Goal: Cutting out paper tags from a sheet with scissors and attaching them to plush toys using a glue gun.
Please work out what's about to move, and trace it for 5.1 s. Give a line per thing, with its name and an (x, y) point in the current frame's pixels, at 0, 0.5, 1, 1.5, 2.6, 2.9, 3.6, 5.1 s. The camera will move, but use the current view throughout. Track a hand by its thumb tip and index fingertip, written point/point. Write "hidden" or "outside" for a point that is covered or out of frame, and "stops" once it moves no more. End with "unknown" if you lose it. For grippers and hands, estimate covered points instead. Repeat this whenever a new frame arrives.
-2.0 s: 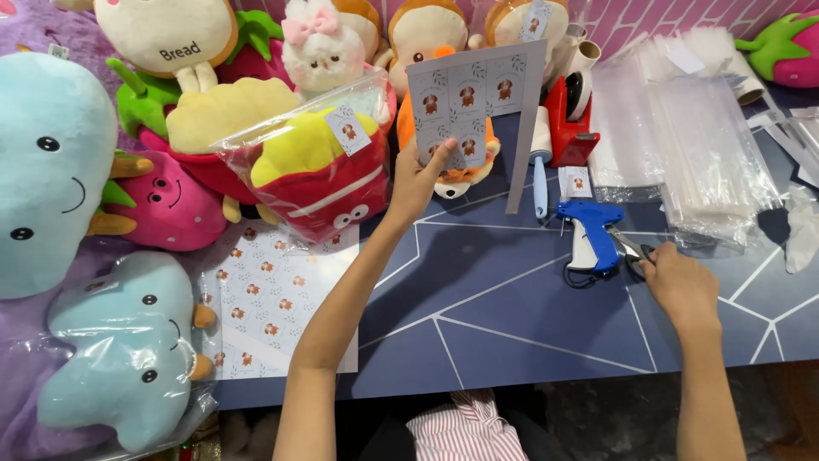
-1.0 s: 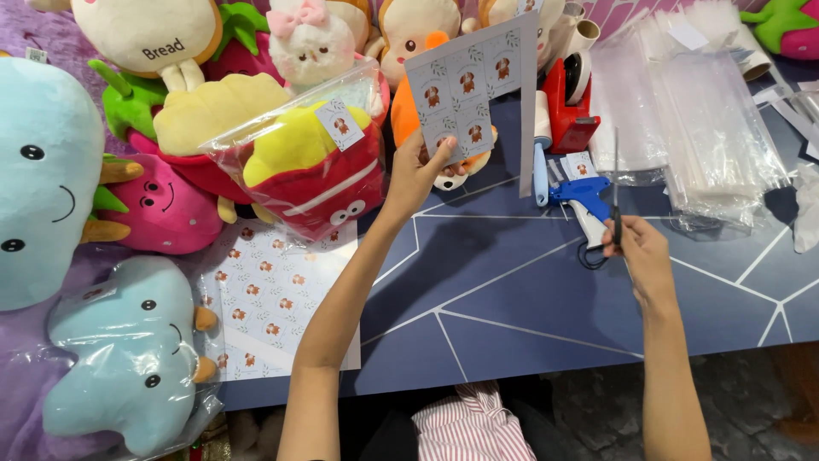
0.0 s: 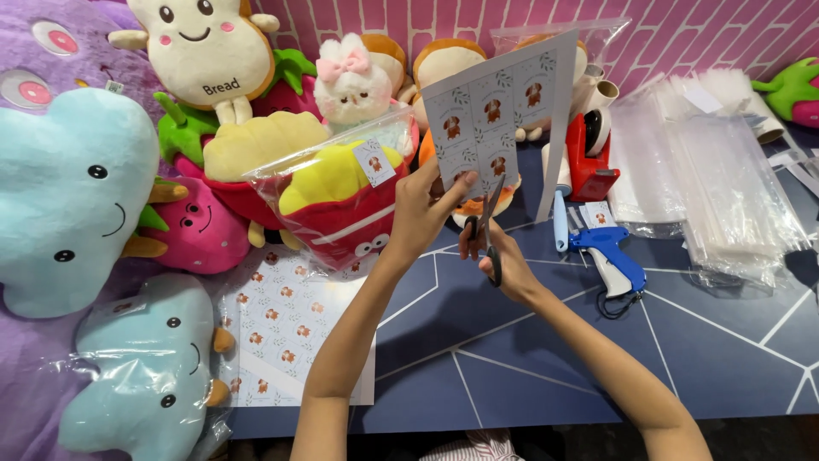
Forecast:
partly cut sheet of dog tags: (494, 119) (495, 123) (492, 124) (489, 127) stops
left hand: (474, 172)/(460, 178) (475, 180)/(454, 189) (469, 181)/(453, 189) (468, 182)/(459, 175) (466, 199)/(459, 170) (465, 201)/(459, 173) (468, 201)/(459, 180) (472, 196)/(460, 175)

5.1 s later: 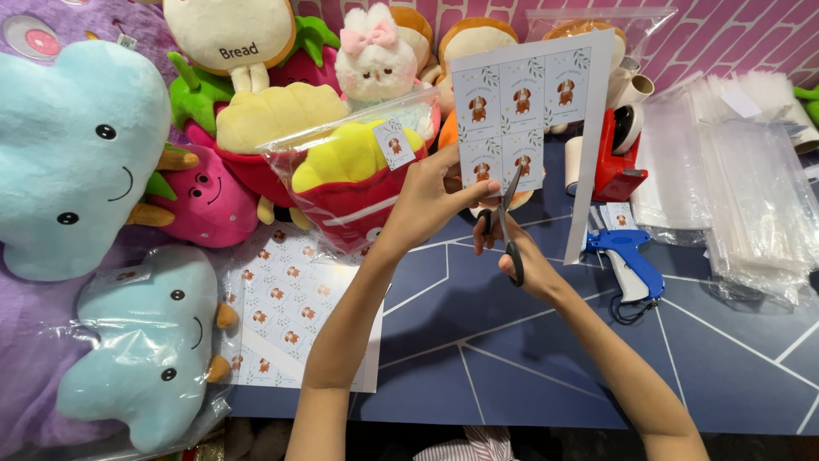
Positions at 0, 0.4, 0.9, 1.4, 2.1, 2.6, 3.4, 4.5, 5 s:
right hand: (501, 269)/(471, 236) (501, 272)/(471, 238) (501, 272)/(475, 239) (500, 273)/(473, 240) (503, 269)/(478, 241) (505, 272)/(479, 245) (500, 264)/(484, 244) (491, 259)/(488, 252) (487, 257)/(489, 252)

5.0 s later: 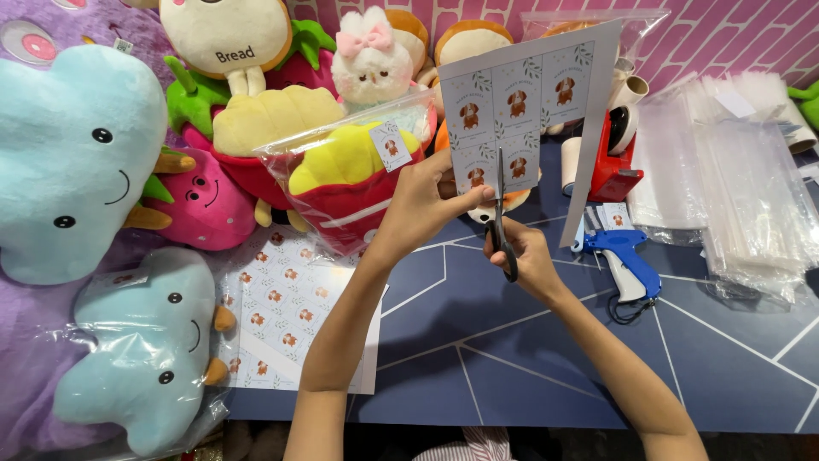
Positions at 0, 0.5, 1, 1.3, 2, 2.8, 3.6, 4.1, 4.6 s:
partly cut sheet of dog tags: (518, 114) (517, 114) (517, 115) (516, 112) (511, 115) (509, 115) (514, 121) (529, 133) (528, 134)
left hand: (496, 193)/(485, 166) (494, 193)/(485, 165) (494, 194)/(485, 166) (494, 188)/(484, 168) (488, 167)/(482, 163) (480, 170)/(478, 163) (486, 175)/(485, 167) (496, 190)/(493, 177) (496, 192)/(493, 179)

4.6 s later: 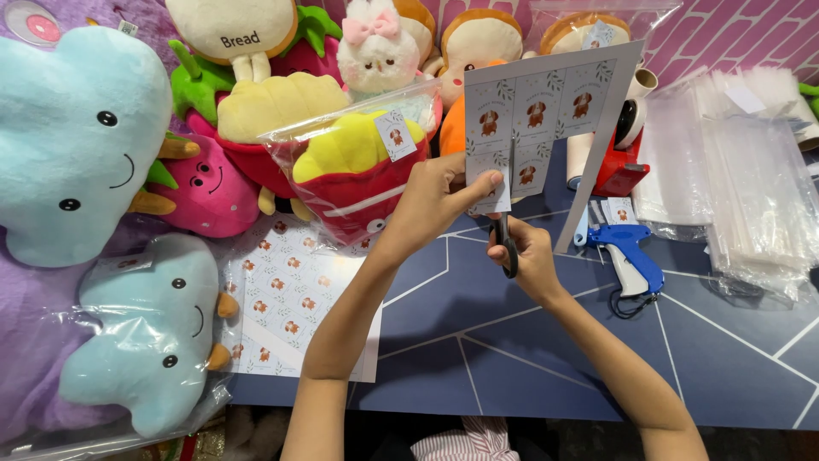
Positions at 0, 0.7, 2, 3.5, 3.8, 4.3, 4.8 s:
partly cut sheet of dog tags: (535, 123) (535, 123) (536, 125) (508, 143) (512, 158) (501, 160) (523, 174)
black-handled scissors: (504, 211) (504, 211) (505, 216) (575, 183) (570, 180) (606, 165) (599, 166)
left hand: (502, 181)/(499, 168) (497, 182)/(495, 174) (504, 182)/(497, 178) (464, 166)/(460, 118) (473, 176)/(470, 126) (466, 156)/(475, 150) (483, 178)/(491, 143)
right hand: (482, 247)/(490, 251) (482, 246)/(493, 253) (482, 246)/(493, 257) (551, 218)/(533, 219) (549, 211)/(539, 219) (571, 198)/(558, 182) (565, 196)/(546, 174)

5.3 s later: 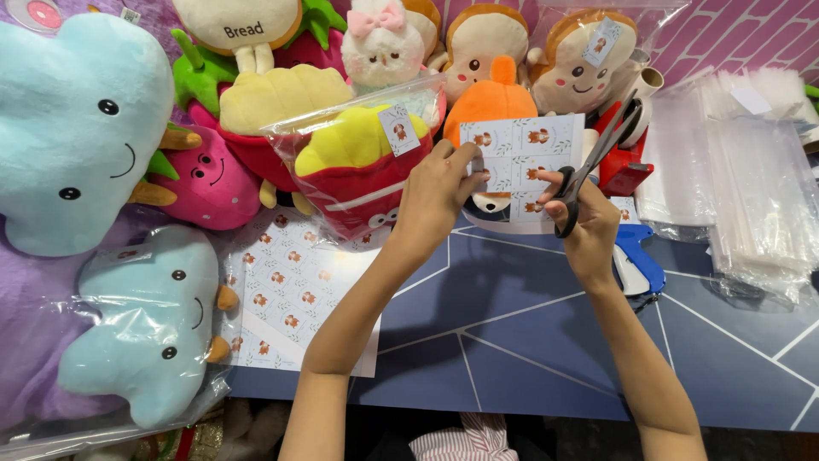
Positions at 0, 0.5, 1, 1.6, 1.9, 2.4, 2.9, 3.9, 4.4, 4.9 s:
partly cut sheet of dog tags: (525, 172) (504, 159) (483, 134) (492, 138) (491, 137) (493, 129) (517, 148) (518, 143) (534, 160) (523, 150)
black-handled scissors: (584, 172) (591, 167) (615, 152) (641, 153) (623, 168) (510, 226) (514, 214) (516, 206) stops
left hand: (483, 178)/(479, 160) (475, 159)/(460, 154) (448, 137)/(437, 137) (458, 142)/(446, 139) (460, 139)/(445, 137) (459, 137)/(447, 132) (481, 153)/(473, 133) (490, 165)/(481, 147) (510, 181)/(502, 161) (501, 173)/(488, 152)
right hand: (545, 203)/(539, 175) (553, 201)/(539, 172) (581, 189)/(565, 165) (624, 185)/(572, 165) (599, 212)/(559, 189) (505, 261)/(498, 260) (515, 245)/(494, 245) (529, 239)/(488, 234) (534, 237)/(495, 236) (529, 241)/(492, 223)

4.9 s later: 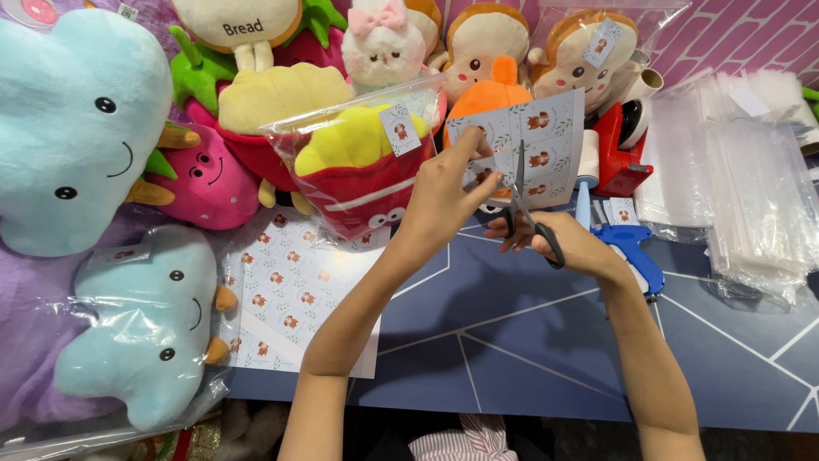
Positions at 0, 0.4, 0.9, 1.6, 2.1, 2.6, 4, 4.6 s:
left hand: (503, 175)/(490, 154) (500, 171)/(499, 146) (495, 177)/(498, 150) (486, 176)/(491, 141) (484, 180)/(489, 145) (482, 184)/(492, 143) stops
right hand: (530, 243)/(492, 225) (518, 248)/(486, 220) (527, 248)/(477, 225) (527, 253)/(470, 226) (523, 256)/(473, 227) (519, 270)/(477, 228) (520, 270)/(475, 230) (519, 271)/(479, 235)

